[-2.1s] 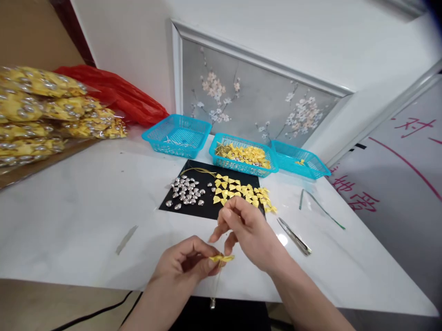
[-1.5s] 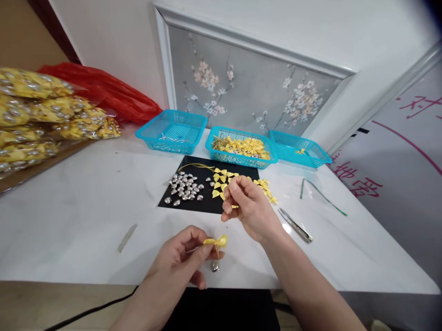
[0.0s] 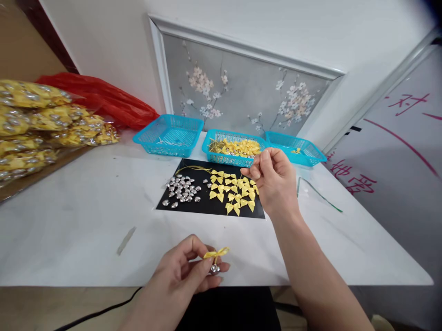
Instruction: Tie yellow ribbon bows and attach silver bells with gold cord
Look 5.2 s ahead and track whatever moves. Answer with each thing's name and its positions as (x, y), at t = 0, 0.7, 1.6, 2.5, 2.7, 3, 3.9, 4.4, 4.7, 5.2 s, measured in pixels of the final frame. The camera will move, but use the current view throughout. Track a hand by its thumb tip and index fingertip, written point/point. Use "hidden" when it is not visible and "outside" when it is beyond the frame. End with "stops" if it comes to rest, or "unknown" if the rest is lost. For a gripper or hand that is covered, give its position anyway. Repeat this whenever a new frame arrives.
yellow ribbon bow: (216, 254) (213, 262) (219, 257) (222, 251) (222, 250) (220, 250) (217, 240) (210, 239) stops
silver bell: (215, 269) (213, 274) (215, 262) (220, 258) (220, 259) hidden hidden (214, 241) stops
left hand: (217, 251)/(209, 266) (211, 260)/(208, 263) (219, 258)/(215, 240) (222, 247)/(225, 236) (223, 246)/(229, 241) (224, 249)/(227, 254) (209, 237)/(218, 242) (195, 184)/(200, 177) (168, 165)/(171, 164) (203, 158)/(203, 159)
right hand: (264, 151)/(263, 162) (238, 222)/(233, 226) (231, 242)/(227, 257) (235, 250)/(231, 261) (234, 249)/(231, 262) (246, 237)/(234, 242) (282, 209)/(284, 182) (243, 232)/(236, 217) (238, 237)/(225, 240) (241, 235)/(228, 228)

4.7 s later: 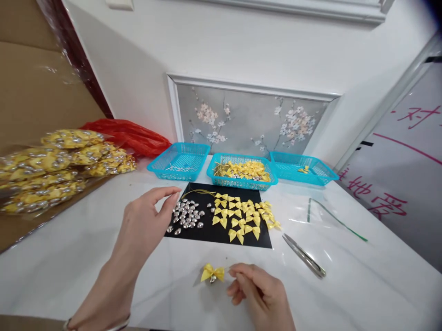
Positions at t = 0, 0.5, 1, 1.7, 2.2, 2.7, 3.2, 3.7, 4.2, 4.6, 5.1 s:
gold cord: hidden (205, 191) (209, 192) (202, 237) (242, 301) (238, 275) (231, 291) (231, 306) (230, 323) (231, 306) (229, 306)
left hand: (174, 194)/(178, 191) (209, 183)/(209, 183) (210, 185)/(208, 184) (213, 273)/(230, 259) (205, 295)/(231, 286) (233, 303)/(253, 302) (238, 298)/(232, 326) (235, 297)/outside (227, 300)/(226, 321) (223, 290)/(229, 298) (226, 295)/(232, 301)
right hand: (241, 271)/(229, 273) (245, 268)/(232, 258) (244, 267)/(231, 258) (238, 250)/(228, 253) (248, 244)/(240, 257) (244, 252)/(236, 258) (243, 288)/(226, 272) (235, 295)/(218, 278) (237, 295)/(223, 291) (245, 289)/(229, 298) (244, 297)/(234, 304)

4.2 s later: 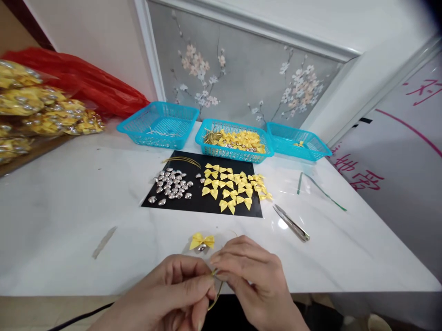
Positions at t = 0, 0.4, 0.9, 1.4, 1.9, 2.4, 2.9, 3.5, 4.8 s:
yellow ribbon bow: (202, 241) (202, 241) (202, 241) (202, 241) (202, 241) (202, 241) (202, 241) (202, 241) (205, 254)
gold cord: (216, 296) (217, 279) (215, 277) (216, 274) (215, 276) (206, 279) (209, 275) (207, 279) (210, 285)
left hand: (214, 273)/(211, 293) (208, 265)/(215, 270) (212, 267)/(218, 270) (209, 267)/(219, 264) (211, 261)/(218, 277) (210, 257)/(210, 278) (206, 261)/(212, 271) (192, 232)/(195, 232) (192, 252)/(195, 263)
right hand: (224, 268)/(209, 268) (233, 261)/(216, 271) (231, 267)/(220, 275) (231, 266)/(221, 274) (229, 266)/(218, 276) (221, 268)/(210, 262) (222, 263)/(208, 271) (227, 256)/(213, 264) (228, 257)/(215, 268)

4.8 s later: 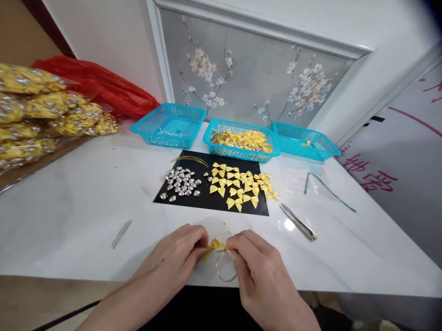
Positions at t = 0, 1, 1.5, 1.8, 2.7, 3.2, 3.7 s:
yellow ribbon bow: (214, 246) (218, 251) (215, 248) (216, 247) (218, 252) (217, 249) (215, 256)
gold cord: (219, 274) (216, 279) (221, 275) (221, 274) (214, 286) (211, 286) (215, 281)
left hand: (201, 244)/(204, 254) (208, 251)/(218, 265) (216, 251)/(216, 258) (214, 249)/(216, 264) (213, 252)/(210, 257) (209, 253)/(211, 261) (208, 259)/(212, 266)
right hand: (236, 250)/(224, 259) (237, 254)/(222, 261) (235, 252)/(223, 259) (235, 251)/(222, 258) (253, 249)/(237, 250) (229, 264)/(224, 261) (234, 262)/(220, 271)

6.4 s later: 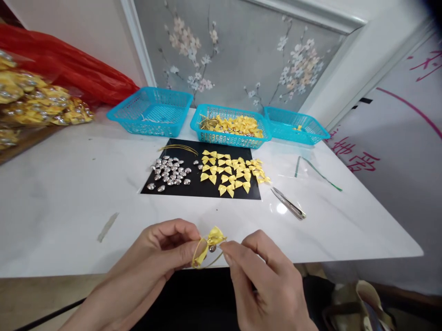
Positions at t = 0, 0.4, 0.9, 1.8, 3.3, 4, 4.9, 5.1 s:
yellow ribbon bow: (209, 244) (209, 248) (209, 249) (206, 250) (206, 253) (207, 257) (208, 251) (207, 251)
gold cord: (204, 266) (203, 270) (203, 270) (201, 269) (200, 272) (199, 277) (203, 263) (204, 263)
left hand: (209, 243)/(199, 241) (210, 248)/(202, 249) (212, 246)/(208, 256) (210, 251)/(205, 256) (210, 255)/(207, 258) (209, 259)/(206, 262) (214, 249)/(214, 251) (211, 250)/(208, 249)
right hand: (240, 255)/(221, 246) (236, 256)/(218, 250) (236, 254)/(219, 252) (235, 253)/(218, 252) (236, 256)/(213, 253) (233, 260)/(213, 258) (223, 250)/(217, 248) (230, 245)/(221, 247)

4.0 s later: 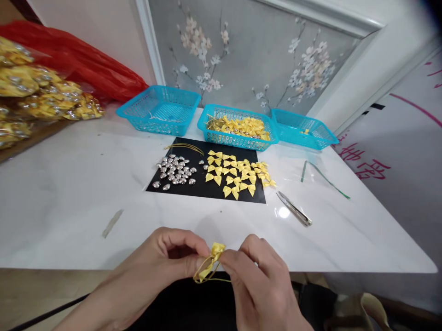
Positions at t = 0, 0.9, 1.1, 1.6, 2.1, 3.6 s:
yellow ribbon bow: (212, 259) (213, 254) (212, 253) (206, 253) (205, 233) (191, 255)
silver bell: hidden hidden hidden hidden (201, 231) (189, 249)
gold cord: (204, 279) (208, 266) (209, 266) (204, 267) hidden (196, 293)
left hand: (214, 262)/(211, 265) (219, 252)/(219, 254) (217, 252)/(214, 251) (209, 249)/(199, 248) (199, 238)/(199, 243) (195, 251)/(184, 239)
right hand: (238, 264)/(218, 261) (229, 254)/(223, 251) (236, 249)/(227, 251) (227, 252)/(216, 259) (207, 250)/(201, 254) (202, 259)/(186, 272)

